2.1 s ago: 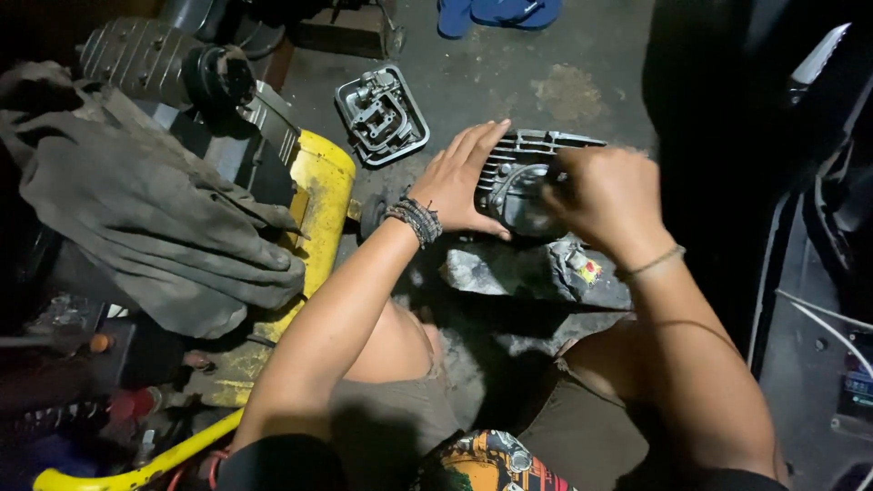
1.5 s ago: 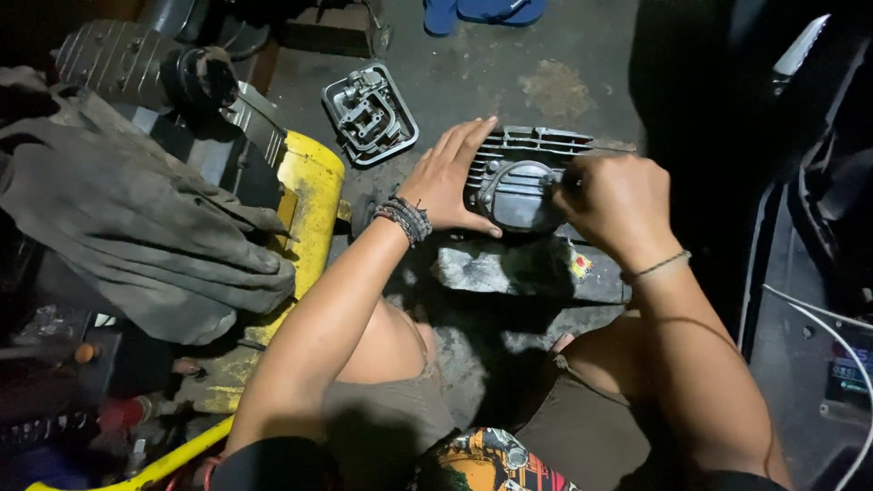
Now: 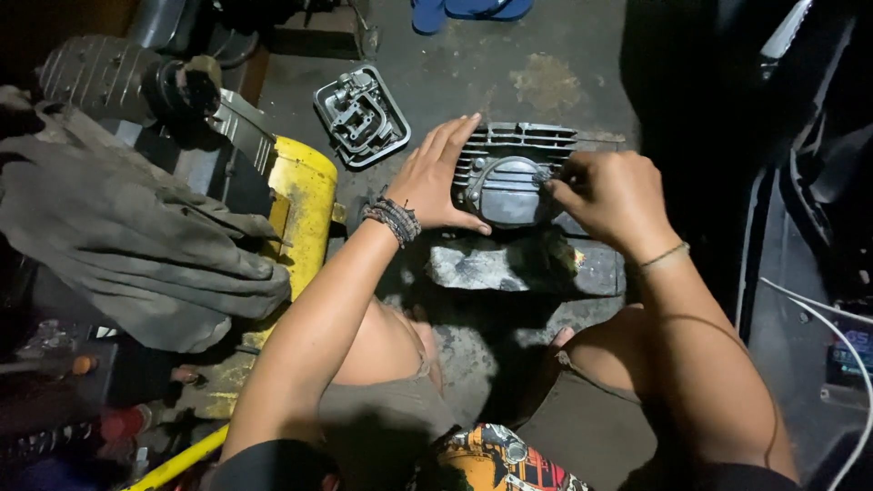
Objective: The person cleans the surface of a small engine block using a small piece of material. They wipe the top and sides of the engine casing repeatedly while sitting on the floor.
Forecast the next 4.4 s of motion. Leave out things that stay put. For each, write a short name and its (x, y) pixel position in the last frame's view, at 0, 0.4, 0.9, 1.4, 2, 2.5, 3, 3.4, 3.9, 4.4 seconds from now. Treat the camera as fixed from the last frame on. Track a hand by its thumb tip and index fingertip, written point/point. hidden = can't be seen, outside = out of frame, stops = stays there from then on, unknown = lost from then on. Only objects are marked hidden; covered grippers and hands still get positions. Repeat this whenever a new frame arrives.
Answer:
small dark abrasive scrap: (567, 179) (560, 174) (516, 178) (514, 174) (532, 190) (505, 180) (505, 180) (580, 186) (585, 180) (561, 177)
right hand: (559, 190)/(568, 185) (549, 188)/(561, 183) (523, 192)/(533, 183) (516, 195)/(528, 178) (535, 203)/(548, 188) (514, 200)/(523, 185) (508, 199)/(521, 185) (575, 199)/(586, 192) (575, 187)/(588, 182) (557, 189)/(573, 183)

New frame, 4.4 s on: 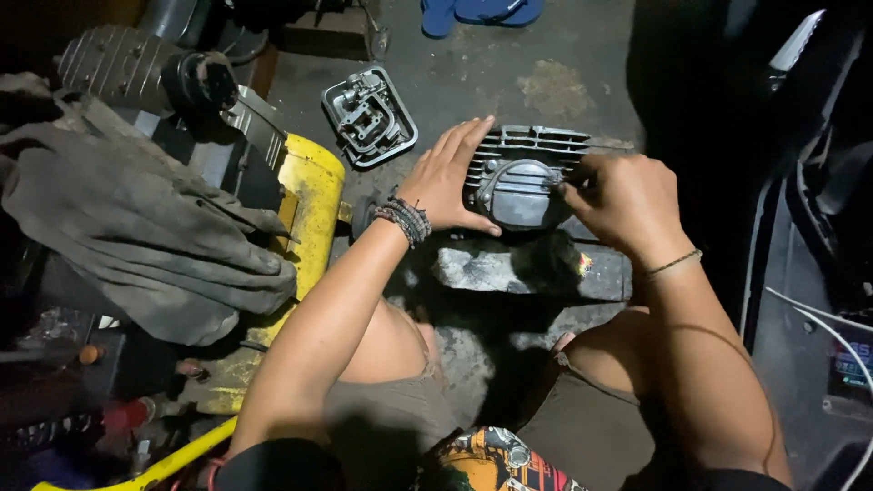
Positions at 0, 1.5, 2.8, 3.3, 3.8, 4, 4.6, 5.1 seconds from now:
small dark abrasive scrap: (573, 180) (535, 163) (582, 183) (565, 188) (513, 190) (523, 189) (561, 172) (534, 168)
right hand: (569, 192)/(584, 186) (537, 180)/(546, 165) (576, 196)/(581, 185) (561, 200)/(574, 191) (518, 201)/(525, 198) (528, 197)/(538, 197) (568, 184)/(573, 172) (536, 179)/(540, 169)

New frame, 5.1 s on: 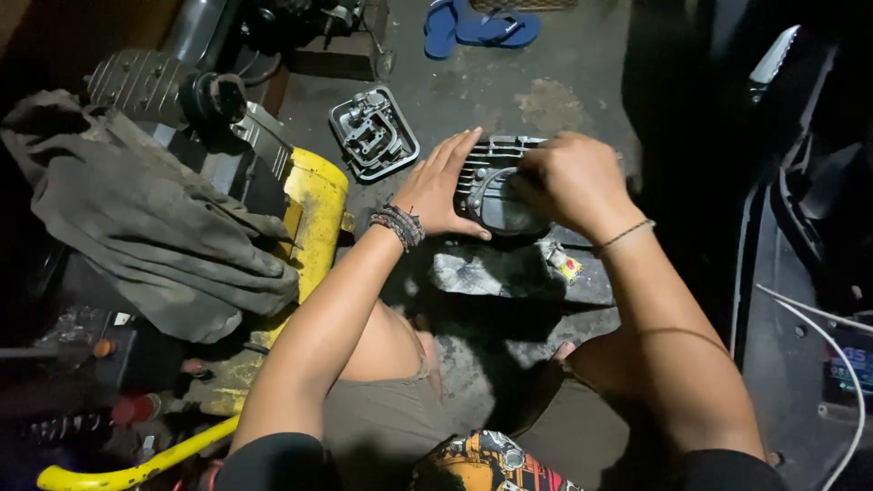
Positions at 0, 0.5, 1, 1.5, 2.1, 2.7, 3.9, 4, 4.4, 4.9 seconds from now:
small dark abrasive scrap: (525, 175) (543, 175) (553, 167) (560, 170) (526, 169) (573, 163) (524, 193) (504, 192) (485, 199) (502, 195)
left hand: (490, 238)/(482, 127) (489, 236)/(480, 127) (489, 236)/(480, 128) (489, 238)/(480, 127) (489, 235)/(480, 125) (490, 236)/(481, 127) (487, 236)/(482, 128) (481, 229)/(481, 127) stops
right hand: (527, 185)/(531, 175) (550, 187)/(553, 176) (547, 173)/(553, 166) (559, 177)/(557, 168) (531, 179)/(528, 167) (569, 172)/(571, 168) (535, 195)/(535, 192) (515, 196)/(516, 193) (496, 206)/(496, 202) (514, 199)/(509, 191)

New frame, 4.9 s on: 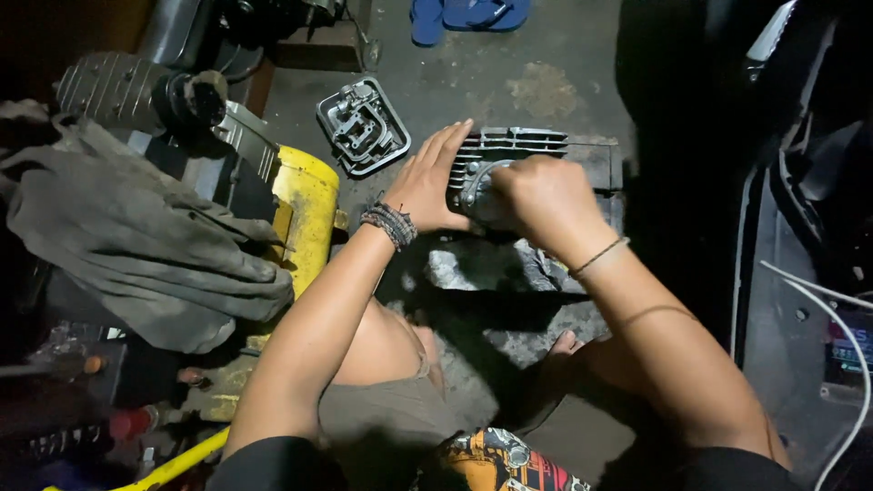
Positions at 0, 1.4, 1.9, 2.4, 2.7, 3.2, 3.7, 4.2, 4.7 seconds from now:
small dark abrasive scrap: (496, 190) (524, 187) (528, 188) (544, 174) (501, 178) (503, 177) (533, 173) (501, 177) (504, 171)
right hand: (509, 193)/(504, 185) (534, 201)/(533, 192) (533, 199)/(531, 190) (553, 186)/(555, 182) (511, 187)/(509, 178) (512, 186)/(513, 180) (540, 181)/(538, 175) (510, 185)/(510, 180) (507, 182)/(517, 177)

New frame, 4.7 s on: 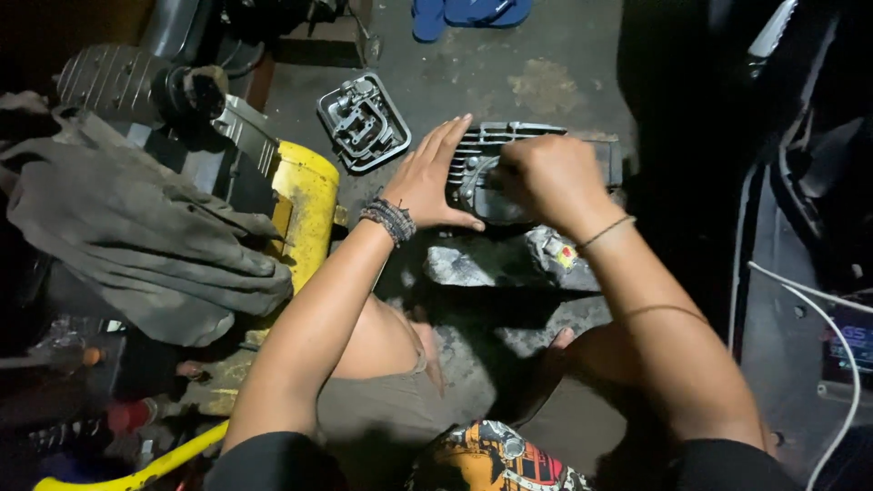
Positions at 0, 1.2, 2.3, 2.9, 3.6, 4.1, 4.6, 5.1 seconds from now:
small dark abrasive scrap: (505, 168) (566, 167) (528, 156) (556, 159) (528, 159) (530, 160) (542, 164) (552, 166)
right hand: (507, 179)/(517, 173) (564, 179)/(566, 171) (533, 171)/(533, 156) (548, 170)/(551, 158) (533, 172)/(530, 159) (536, 171)/(535, 160) (550, 183)/(545, 164) (556, 180)/(557, 169)

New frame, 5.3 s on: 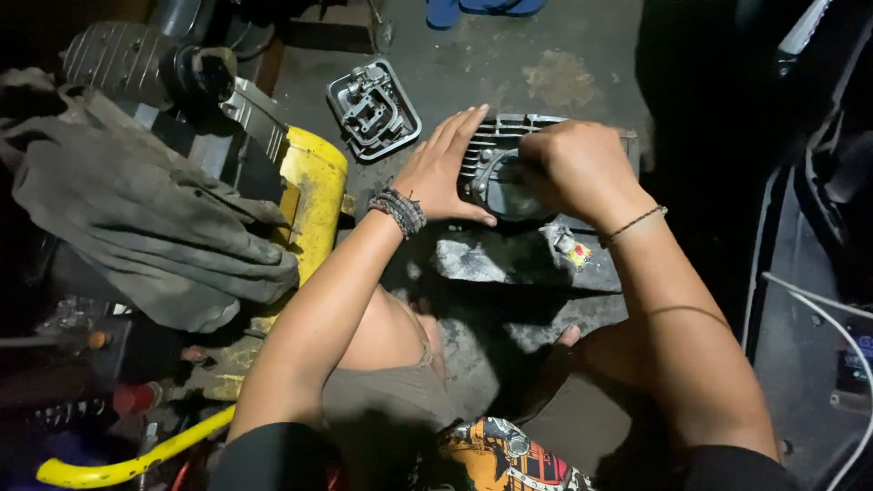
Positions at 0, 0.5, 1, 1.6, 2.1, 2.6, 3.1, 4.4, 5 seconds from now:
small dark abrasive scrap: (528, 160) (527, 159) (515, 169) (548, 170) (547, 166) (541, 167) (523, 169) (552, 161) (517, 166)
right hand: (530, 171)/(530, 165) (533, 175)/(529, 160) (522, 183)/(522, 172) (573, 190)/(553, 169) (558, 185)/(549, 169) (554, 180)/(546, 172) (533, 181)/(531, 174) (555, 178)/(558, 159) (528, 169)/(528, 167)

